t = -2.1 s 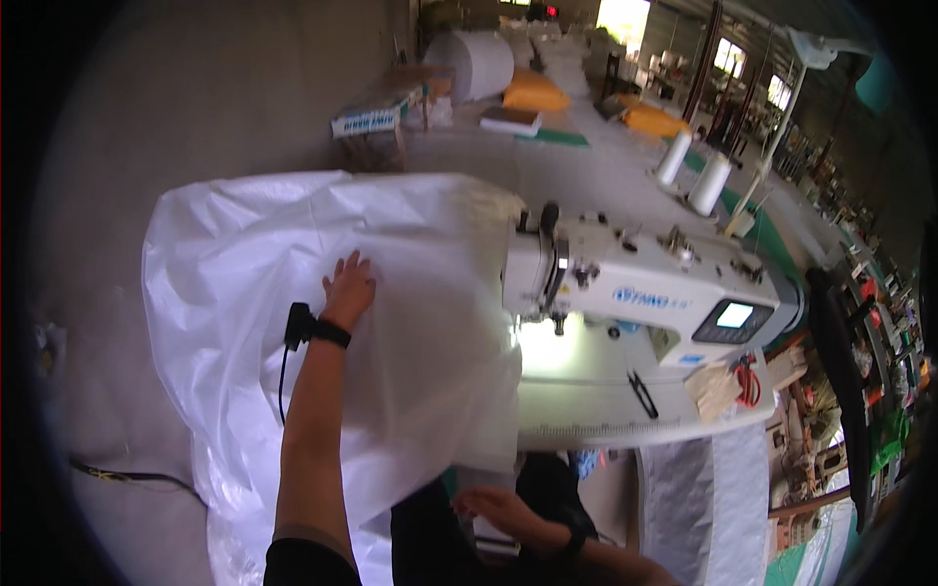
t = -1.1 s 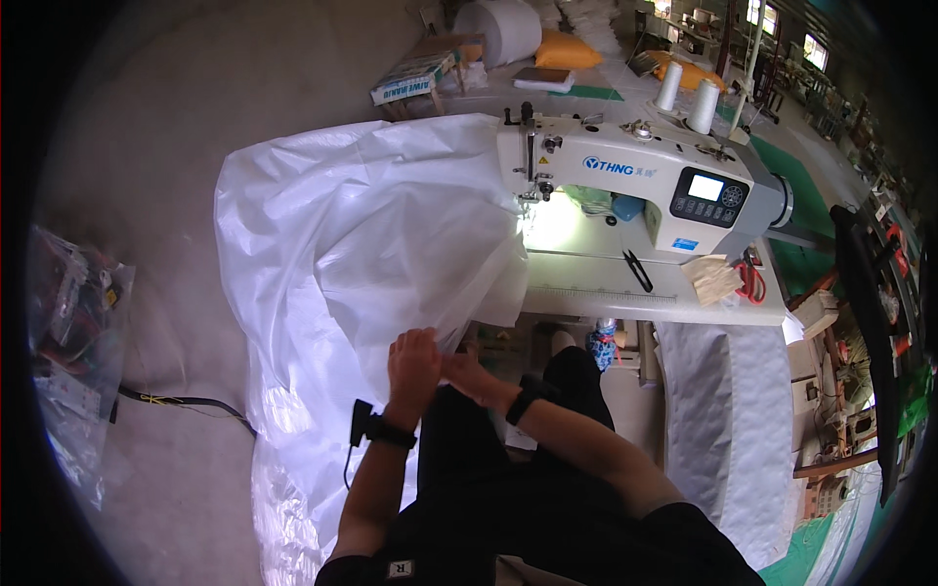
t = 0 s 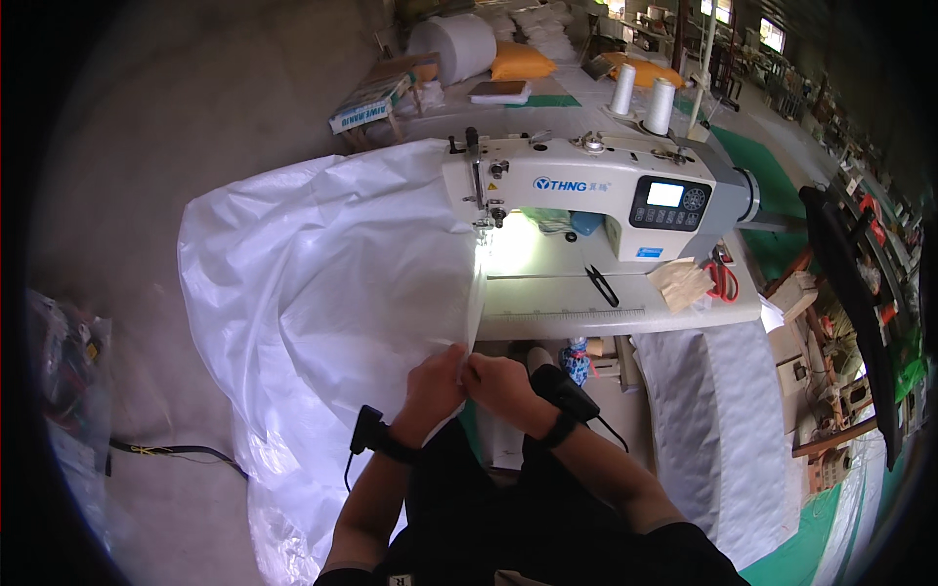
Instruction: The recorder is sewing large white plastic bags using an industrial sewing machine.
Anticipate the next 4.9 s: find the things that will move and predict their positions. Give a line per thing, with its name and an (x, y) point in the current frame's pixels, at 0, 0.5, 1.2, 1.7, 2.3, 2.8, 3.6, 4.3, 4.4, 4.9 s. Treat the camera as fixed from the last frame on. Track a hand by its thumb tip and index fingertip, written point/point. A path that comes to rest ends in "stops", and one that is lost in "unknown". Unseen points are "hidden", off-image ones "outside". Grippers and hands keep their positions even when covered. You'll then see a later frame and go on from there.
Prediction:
large white plastic bag: (334, 286) (330, 287) (332, 303) (331, 294) (336, 274) (335, 272) (337, 274) (316, 298) (315, 298) (265, 283)
left hand: (468, 376)/(462, 347) (456, 325)/(448, 327) (488, 357)/(479, 364) (467, 348)/(464, 348) (431, 284)/(421, 266) (435, 263)/(424, 247) (428, 382)/(438, 378) (394, 377)/(399, 364) (382, 363)/(383, 350) (366, 329)/(357, 312)
right hand: (467, 367)/(473, 371) (417, 389)/(408, 380) (479, 271)/(490, 266) (483, 310)/(494, 289) (483, 289)/(486, 281) (487, 273)/(487, 271) (463, 376)/(469, 374) (387, 386)/(391, 382) (379, 387)/(383, 379) (372, 306)/(376, 294)

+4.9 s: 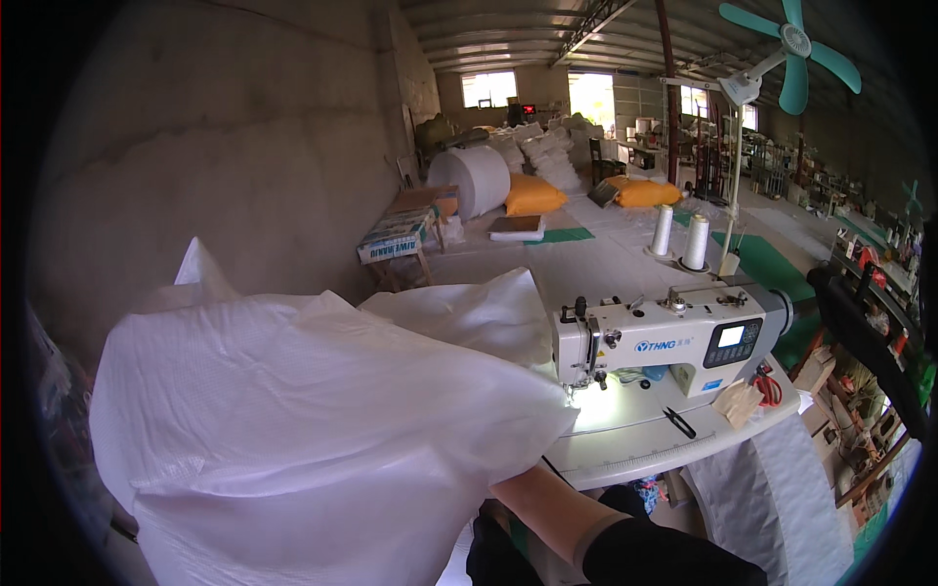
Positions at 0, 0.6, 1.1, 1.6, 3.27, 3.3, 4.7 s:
large white plastic bag: (322, 425) (381, 476) (428, 471) (444, 494) (471, 494) (475, 495) (488, 491)
left hand: (460, 486)/(444, 469) (474, 509)/(455, 485) (524, 533)/(508, 503) outside/(547, 557) (480, 513)/(475, 510) (485, 515)/(480, 510) (583, 556)/(569, 552)
right hand: (450, 459)/(452, 448) (625, 536)/(617, 527) (515, 563)/(506, 552) (587, 564)/(578, 572) (608, 564)/(606, 572) (610, 561)/(605, 568) (582, 579)/(571, 577)

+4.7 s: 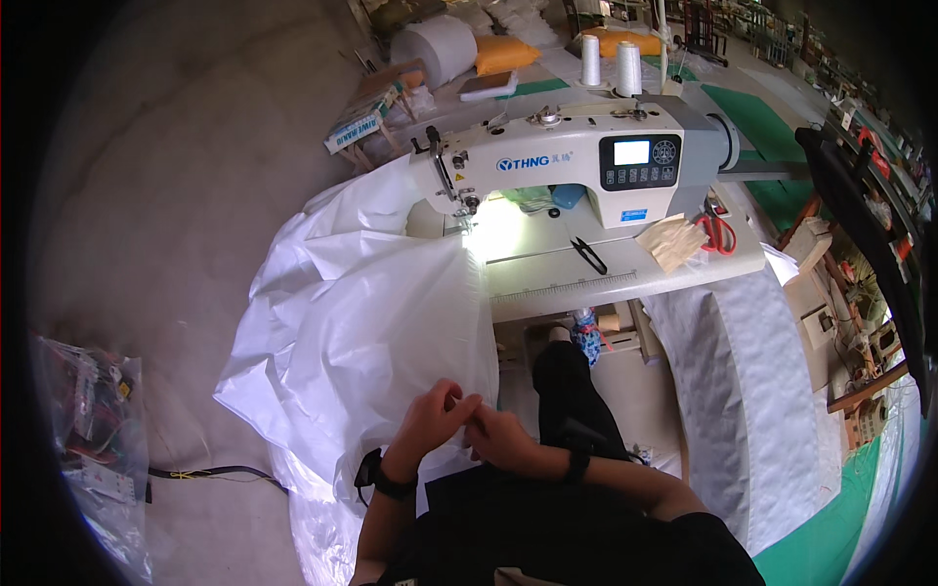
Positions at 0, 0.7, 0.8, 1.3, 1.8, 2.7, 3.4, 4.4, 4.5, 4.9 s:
large white plastic bag: (366, 325) (366, 323) (364, 325) (356, 313) (354, 306) (354, 308) (350, 316) stops
left hand: (466, 399)/(458, 394) (471, 407)/(470, 400) (477, 413)/(476, 405) (415, 320)/(408, 305) (469, 249)/(468, 250) (475, 254)/(475, 249) (472, 253)/(474, 251) (471, 252)/(475, 250) (469, 256)/(474, 252) (453, 260)/(461, 249)
right hand: (471, 426)/(465, 424) (484, 440)/(481, 437) (506, 388)/(508, 382) (473, 360)/(470, 365) (470, 361)/(471, 371) (484, 245)/(486, 245) (484, 243)/(493, 242) (475, 251)/(474, 247) (473, 253)/(475, 249) (469, 258)/(474, 254)

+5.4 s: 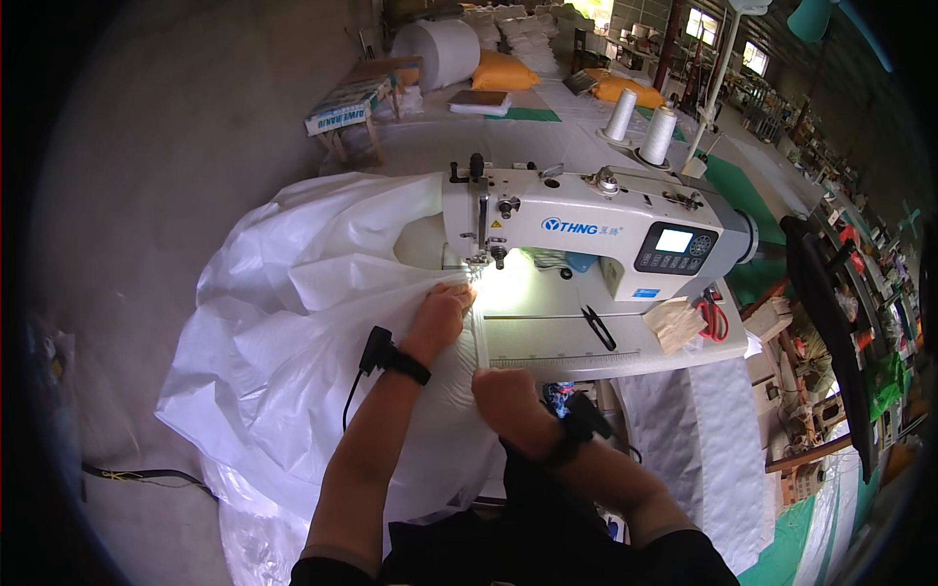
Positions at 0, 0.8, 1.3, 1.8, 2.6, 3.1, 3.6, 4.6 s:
large white plastic bag: (319, 344) (315, 348) (319, 335) (328, 319) (324, 331) (311, 344) (290, 370) (280, 393)
left hand: (466, 304)/(474, 296) (476, 322)/(480, 311) (433, 309)/(439, 298) (311, 312)/(303, 299) (404, 470)/(377, 440) (352, 497)/(344, 471) (302, 465)/(317, 471) (308, 505)/(310, 498)
right hand: (486, 372)/(492, 360) (479, 343)/(481, 335) (471, 309)/(473, 306) (457, 449)/(455, 435) (400, 468)/(389, 443) (390, 553)/(365, 537) (378, 499)/(371, 486) (363, 480)/(362, 475)

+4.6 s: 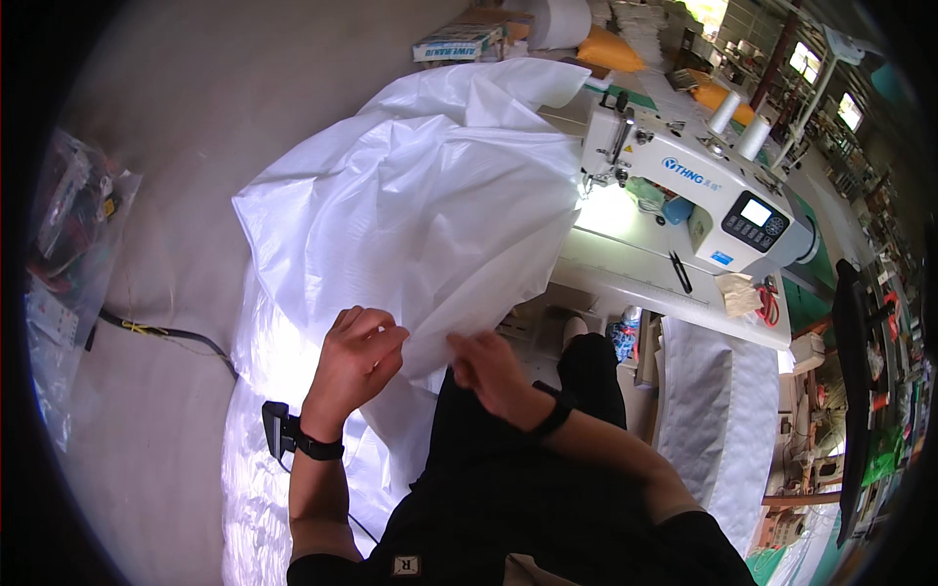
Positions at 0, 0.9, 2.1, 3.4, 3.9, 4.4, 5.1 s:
large white plastic bag: (407, 227) (411, 229) (421, 204) (435, 240) (455, 245) (441, 221) (436, 233)
left hand: (394, 348)/(404, 336) (435, 370)/(446, 363) (445, 339)/(444, 338) (486, 386)/(487, 376) (530, 388)/(525, 378) (519, 384)/(502, 383) (537, 404)/(528, 403)
right hand: (456, 338)/(451, 337) (449, 391)/(454, 396) (420, 378)/(415, 365) (492, 424)/(482, 428) (494, 444)/(508, 435) (455, 357)/(453, 343) (571, 260)/(582, 247)

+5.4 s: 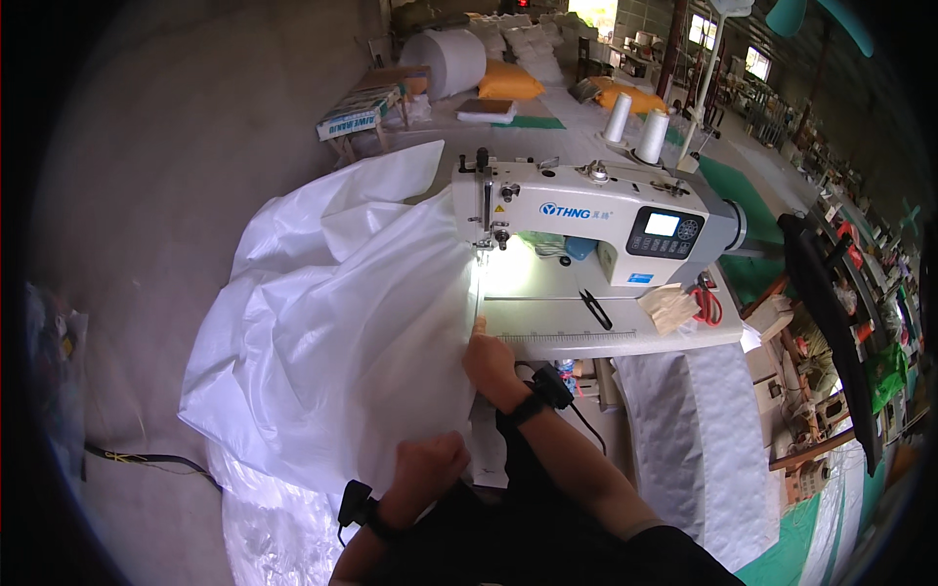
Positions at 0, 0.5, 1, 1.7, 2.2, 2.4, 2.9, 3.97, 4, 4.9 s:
large white plastic bag: (340, 322) (346, 307) (347, 294) (330, 289) (337, 301) (335, 312) (328, 332) (350, 320) (350, 318) (357, 322)
left hand: (463, 451)/(453, 454) (444, 387)/(435, 384) (383, 301)/(373, 280) (399, 319)/(397, 308) (311, 401)/(303, 390) (261, 365)/(249, 351) (326, 422)/(333, 416) (335, 354)/(335, 347) (339, 353)/(338, 345) (430, 448)/(426, 426)
right hand: (477, 347)/(490, 317) (478, 356)/(489, 323) (481, 317)/(486, 294) (466, 358)/(463, 366) (458, 392)/(449, 392) (473, 407)/(459, 399) (379, 411)/(367, 401) (446, 330)/(443, 328) (448, 326)/(444, 325) (417, 439)/(418, 441)

